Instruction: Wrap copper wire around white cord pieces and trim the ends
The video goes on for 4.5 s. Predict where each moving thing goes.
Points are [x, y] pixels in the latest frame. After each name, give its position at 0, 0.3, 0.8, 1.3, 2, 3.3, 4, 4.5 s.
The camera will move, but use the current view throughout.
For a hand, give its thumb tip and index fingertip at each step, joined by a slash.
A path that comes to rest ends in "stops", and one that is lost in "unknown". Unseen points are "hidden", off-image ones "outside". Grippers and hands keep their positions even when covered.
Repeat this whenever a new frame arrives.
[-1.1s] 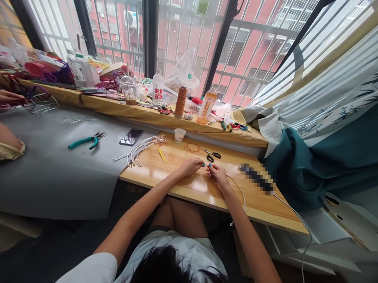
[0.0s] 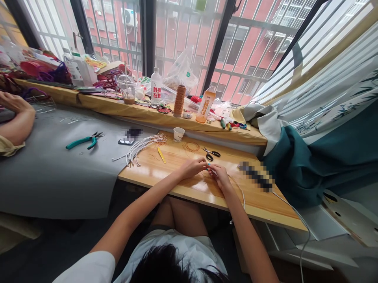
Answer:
left hand: [206, 169]/[209, 168] [208, 167]/[209, 168] [203, 163]/[206, 165] [201, 161]/[202, 164] [203, 165]/[208, 164] stops

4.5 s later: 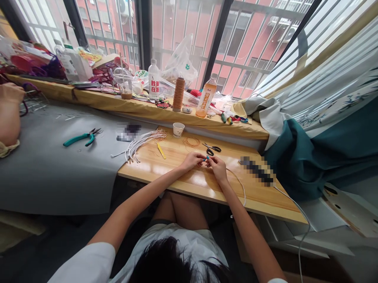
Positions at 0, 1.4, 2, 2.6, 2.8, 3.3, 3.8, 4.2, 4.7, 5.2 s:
short white cord piece with copper wire: hidden hidden hidden [206, 164] [207, 163] [207, 165] [207, 164] [206, 168] [193, 155] hidden
left hand: [204, 160]/[208, 160] [202, 161]/[207, 163] [204, 159]/[206, 161] [203, 160]/[206, 160] [203, 161]/[207, 162] [198, 164]/[204, 162] [200, 165]/[204, 165] [203, 162]/[204, 163] [193, 152]/[191, 149] [140, 143]/[138, 141]
right hand: [208, 157]/[206, 159] [208, 158]/[206, 161] [208, 157]/[206, 157] [210, 157]/[207, 160] [212, 157]/[210, 160] [213, 158]/[212, 162] [214, 156]/[212, 159] [223, 155]/[217, 159] [209, 164]/[210, 166] [210, 164]/[211, 166]

